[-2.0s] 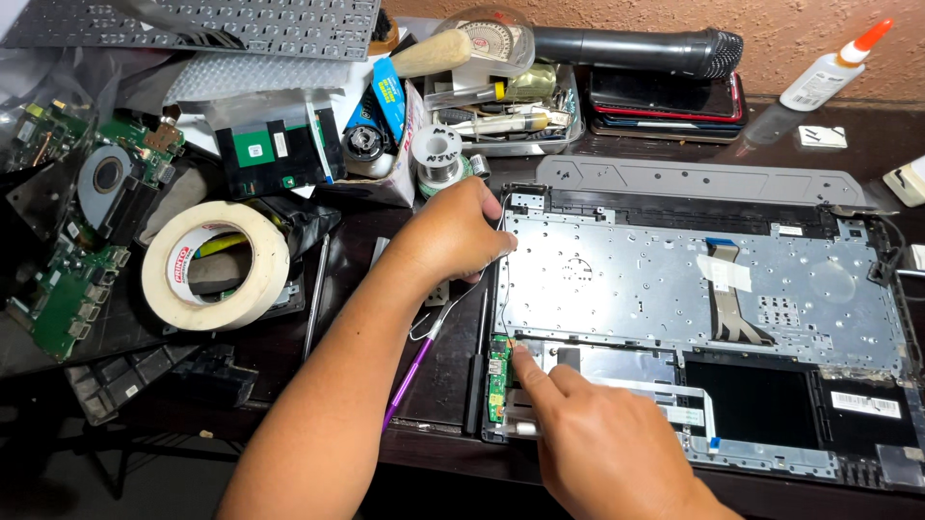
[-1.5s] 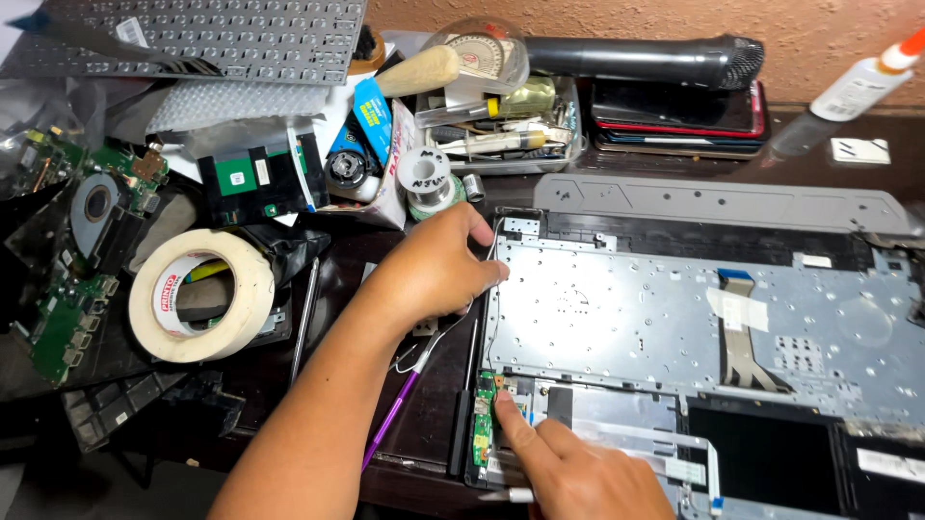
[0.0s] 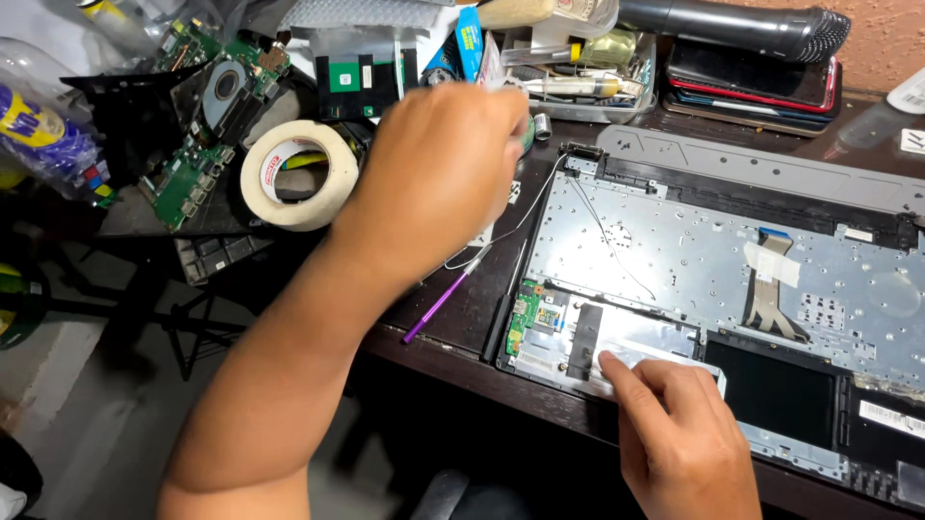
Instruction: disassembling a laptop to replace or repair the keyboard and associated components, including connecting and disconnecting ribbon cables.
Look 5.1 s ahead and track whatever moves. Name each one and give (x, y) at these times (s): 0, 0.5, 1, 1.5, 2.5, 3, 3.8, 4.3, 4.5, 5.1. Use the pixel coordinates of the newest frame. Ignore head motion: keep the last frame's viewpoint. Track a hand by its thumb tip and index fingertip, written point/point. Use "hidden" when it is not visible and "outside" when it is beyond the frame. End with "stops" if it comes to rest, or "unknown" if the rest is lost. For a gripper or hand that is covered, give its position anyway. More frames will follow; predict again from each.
silver craft knife: hidden (592, 393) (605, 361) (624, 363) (467, 351) (382, 230) (380, 259) stops
dark gray precision screwdriver: (500, 315) (500, 315) (500, 315) (500, 315) (500, 315) (500, 315) (502, 299) (493, 276) (499, 280) (545, 309)
left hand: (509, 148)/(496, 149) (505, 347)/(513, 339) (494, 349)/(503, 348) (501, 352)/(510, 350) (480, 370)/(512, 350) (376, 249)/(375, 237) (495, 329)/(485, 321) (462, 325)/(468, 303) (465, 327)/(468, 314) (542, 334)/(521, 279)
right hand: (638, 394)/(607, 354) (631, 395)/(608, 367) (642, 396)/(618, 366) (652, 388)/(646, 356) (494, 394)/(473, 373) (527, 418)/(517, 401) (552, 449)/(548, 433) (612, 416)/(591, 401) (616, 336)/(599, 321) (541, 321)/(535, 286)

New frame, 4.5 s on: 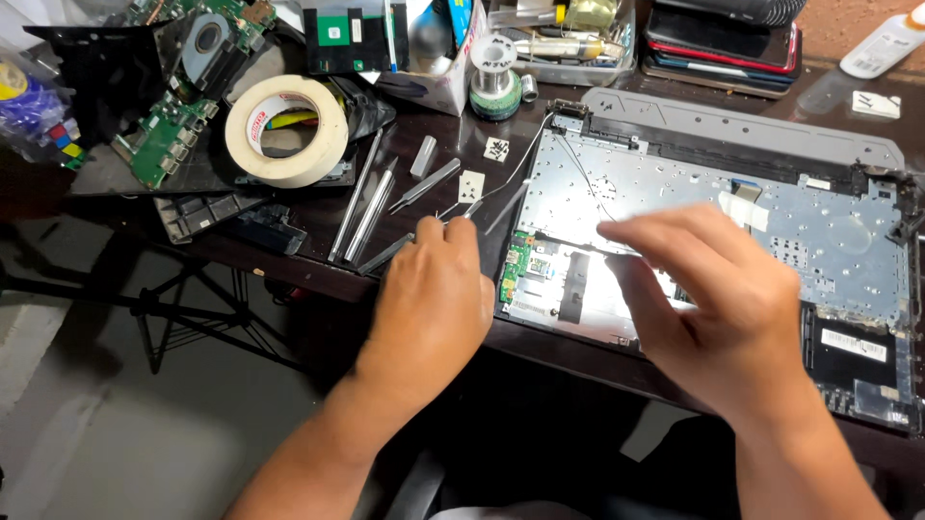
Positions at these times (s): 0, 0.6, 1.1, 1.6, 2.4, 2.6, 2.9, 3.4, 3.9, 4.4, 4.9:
dark gray precision screwdriver: (496, 222) (554, 224) (551, 237) (523, 263) (524, 257) (523, 260) (534, 263) (571, 250) (655, 265) (660, 270) (699, 275)
small green USB circuit board: (515, 266) (515, 266) (515, 266) (515, 266) (515, 266) (515, 266) (515, 266) (515, 266) (515, 266) (515, 266) (530, 250)
left hand: (461, 276)/(464, 261) (547, 249)/(529, 190) (517, 325)/(510, 283) (508, 301)/(505, 283) (512, 287)/(501, 286) (516, 293)/(509, 287) (512, 293)/(508, 288) (505, 292)/(507, 293) (478, 257)/(475, 265) (442, 238)/(455, 223) (537, 264)/(516, 244)
right hand: (615, 254)/(599, 240) (540, 253)/(535, 217) (530, 261)/(563, 181) (522, 255)/(508, 242) (508, 278)/(501, 251) (512, 277)/(507, 255) (525, 280)/(514, 270) (544, 271)/(536, 245) (597, 272)/(618, 245) (600, 275)/(625, 249) (633, 275)/(662, 249)

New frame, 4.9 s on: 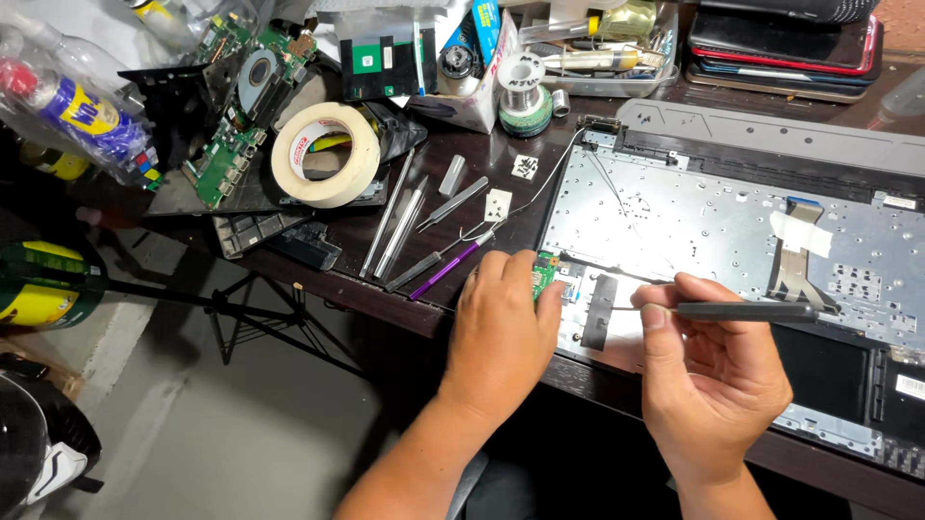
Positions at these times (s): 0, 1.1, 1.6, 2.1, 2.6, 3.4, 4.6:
left hand: (557, 288)/(536, 266) (552, 283)/(541, 260) (554, 287)/(541, 254) (556, 285)/(541, 246) (530, 273)/(530, 241) (535, 269)/(539, 259) (532, 267)/(533, 264)

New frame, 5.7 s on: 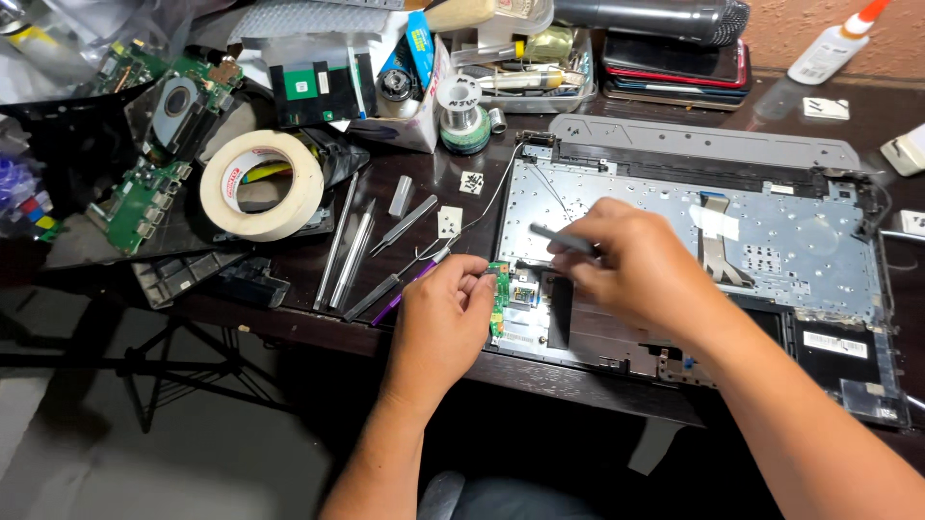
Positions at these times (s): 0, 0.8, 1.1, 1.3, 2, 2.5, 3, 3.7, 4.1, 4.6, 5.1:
dark gray precision screwdriver: (568, 241) (507, 297) (508, 301) (504, 302) (505, 286) (684, 260) (736, 374) (703, 369) stops
left hand: (487, 279)/(491, 272) (486, 281)/(483, 273) (487, 284)/(489, 274) (487, 283)/(489, 274) (492, 268)/(501, 246) (499, 243)/(497, 266) (501, 240)/(496, 269) (493, 245)/(489, 273) stops
right hand: (574, 266)/(554, 257) (527, 267)/(533, 270) (534, 270)/(523, 263) (525, 271)/(523, 268) (528, 266)/(529, 264) (687, 274)/(668, 262) (775, 387)/(724, 321) (744, 380)/(699, 308) stops

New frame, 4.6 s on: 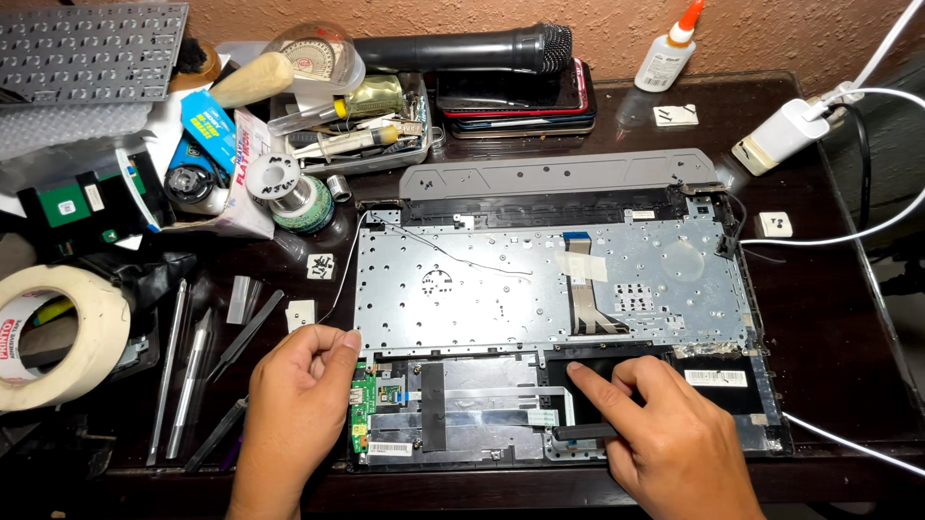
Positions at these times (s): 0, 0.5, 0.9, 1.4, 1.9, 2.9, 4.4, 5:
dark gray precision screwdriver: (593, 430) (591, 431) (591, 432) (609, 452) (660, 432) (758, 384) (792, 433) (633, 458)
black laptop top case: (559, 334) (559, 334) (559, 334) (559, 334) (559, 334) (542, 330) (572, 390) (569, 392)
left hand: (352, 340)/(354, 367) (349, 338)/(352, 370) (352, 340)/(354, 367) (349, 339)/(351, 366) (346, 338)/(350, 362) (346, 336)/(347, 357) (363, 404)/(359, 422) (382, 434)/(362, 409)
right hand: (635, 428)/(578, 363) (636, 428)/(577, 363) (636, 429)/(578, 364) (660, 439)/(598, 374) (720, 444)/(656, 357) (774, 415)/(754, 331) (805, 463)/(777, 384) (613, 429)/(599, 413)

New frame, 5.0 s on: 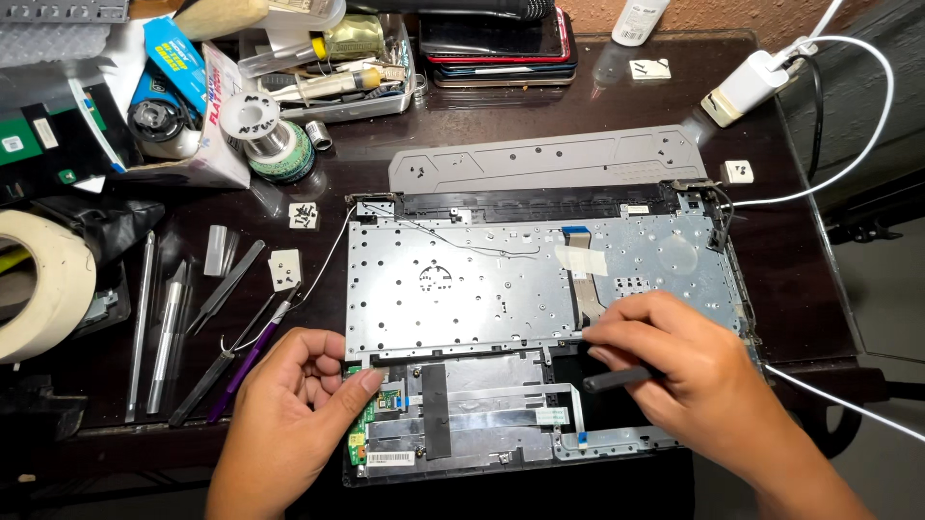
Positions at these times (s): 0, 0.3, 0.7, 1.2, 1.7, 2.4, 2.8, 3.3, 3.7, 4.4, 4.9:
dark gray precision screwdriver: (622, 378) (566, 397) (549, 407) (550, 414) (549, 412) (551, 417) (556, 412) (729, 314) (769, 309) (686, 255) (375, 298)
perforated silver keyboard backplate: (548, 283) (545, 283) (546, 280) (544, 280) (545, 282) (549, 286) (553, 286) (553, 274) (551, 271) (549, 268) (545, 252)
left hand: (374, 380)/(353, 358) (377, 377)/(355, 355) (379, 376)/(356, 356) (380, 376)/(357, 355) (396, 373)/(344, 360) (491, 350)/(509, 364) (506, 337)/(519, 375) (487, 351)/(522, 374) (486, 350)/(523, 362) (488, 349)/(521, 374) (524, 340)/(540, 349)
right hand: (602, 354)/(590, 341) (599, 341)/(565, 330) (576, 334)/(560, 336) (573, 337)/(566, 343) (572, 334)/(570, 346) (596, 334)/(600, 376) (598, 332)/(608, 382) (701, 286)/(687, 288) (729, 295)/(724, 278) (699, 280)/(679, 242) (412, 295)/(370, 290)

